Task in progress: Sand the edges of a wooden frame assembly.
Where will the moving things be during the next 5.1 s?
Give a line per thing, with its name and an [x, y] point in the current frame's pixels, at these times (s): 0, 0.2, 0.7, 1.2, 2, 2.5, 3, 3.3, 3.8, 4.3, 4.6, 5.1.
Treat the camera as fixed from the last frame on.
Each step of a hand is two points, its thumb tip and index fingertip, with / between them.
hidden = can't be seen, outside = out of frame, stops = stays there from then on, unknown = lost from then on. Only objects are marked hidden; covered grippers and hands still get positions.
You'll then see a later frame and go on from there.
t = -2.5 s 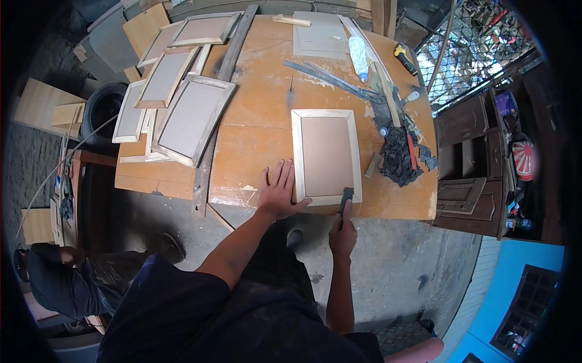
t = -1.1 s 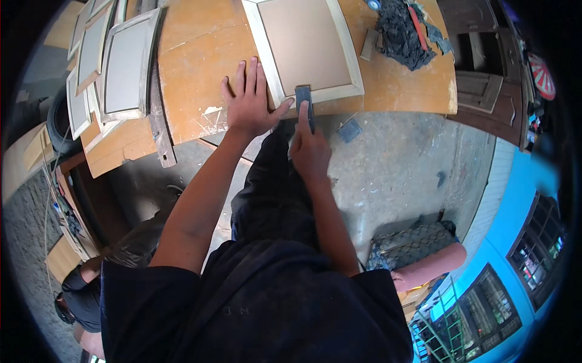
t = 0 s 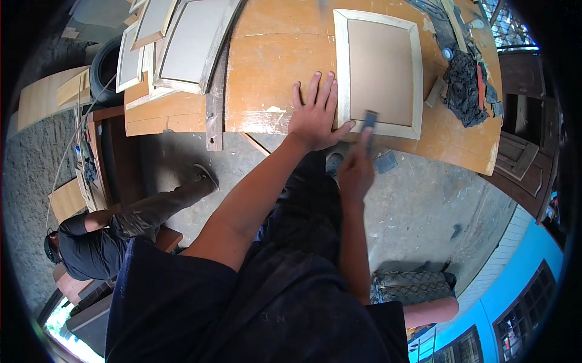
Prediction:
light wooden frame with brown backing panel: [375, 71] [375, 71] [381, 72] [384, 79] [385, 83] [381, 84] [379, 86] [384, 89] [383, 86] [385, 86] [384, 85] [388, 81]
dark sandpaper-wrapped sanding stick: [367, 134] [394, 137] [405, 147] [367, 136] [371, 136] [349, 134] [396, 140] [346, 136] [388, 138] [406, 149] [391, 137] [382, 148]
right hand: [364, 151]/[377, 130] [375, 152]/[389, 131] [386, 153]/[406, 136] [362, 151]/[380, 131] [366, 149]/[383, 132] [349, 154]/[362, 130] [378, 156]/[396, 136] [343, 159]/[358, 131] [370, 152]/[387, 131] [378, 152]/[399, 134] [370, 154]/[387, 133] [385, 142]/[403, 125]

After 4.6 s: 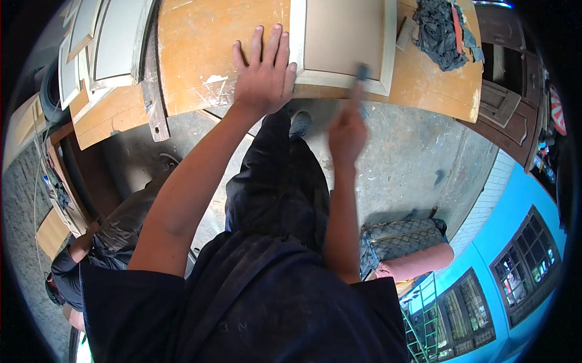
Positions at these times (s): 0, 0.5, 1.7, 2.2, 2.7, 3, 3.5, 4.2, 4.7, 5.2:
light wooden frame with brown backing panel: [344, 31] [348, 26] [352, 28] [357, 29] [351, 28] [351, 28] [351, 29] [351, 29] hidden hidden
dark sandpaper-wrapped sanding stick: [358, 88] [349, 100] [369, 140] [380, 117] [321, 109] [352, 113] [337, 106] [329, 104] [376, 112] [386, 117]
left hand: [291, 67]/[283, 35] [292, 64]/[286, 34] [311, 72]/[302, 40] [316, 58]/[308, 28] [310, 59]/[305, 29] unknown
right hand: [336, 109]/[353, 83] [352, 94]/[371, 73] [382, 134]/[364, 126] [373, 108]/[363, 121] [330, 110]/[329, 116] [356, 112]/[349, 121] [345, 110]/[339, 120] [339, 108]/[335, 119] [371, 108]/[362, 116] [379, 110]/[367, 120]

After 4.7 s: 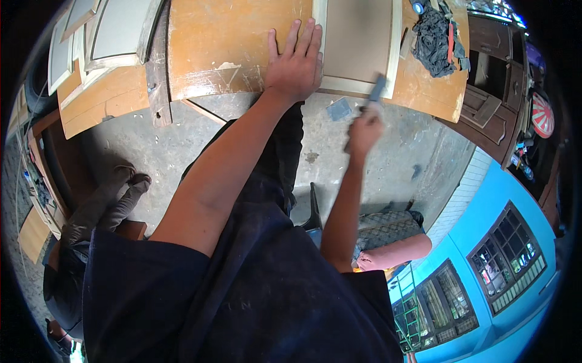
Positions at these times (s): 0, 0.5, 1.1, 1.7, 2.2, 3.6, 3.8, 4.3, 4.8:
light wooden frame with brown backing panel: hidden hidden [354, 30] [354, 31] [354, 32] [360, 40] stops
dark sandpaper-wrapped sanding stick: [367, 108] [376, 113] [329, 99] [342, 100] [333, 98] [345, 108] [350, 107] [371, 105] [334, 115]
right hand: [364, 104]/[354, 111] [370, 107]/[358, 115] [329, 102]/[329, 106] [348, 102]/[339, 109] [336, 101]/[329, 108] [346, 106]/[330, 112] [351, 106]/[333, 113] [373, 104]/[347, 111] [352, 113]/[328, 118]

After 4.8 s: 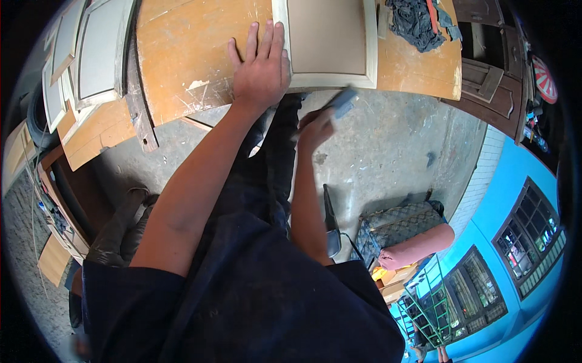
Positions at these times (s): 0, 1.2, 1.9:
light wooden frame with brown backing panel: [326, 29] outside hidden
dark sandpaper-wrapped sanding stick: [325, 113] [406, 9] hidden
left hand: [285, 53]/[280, 25] outside unknown
right hand: [342, 107]/[318, 117] [380, 10]/[383, 10] unknown

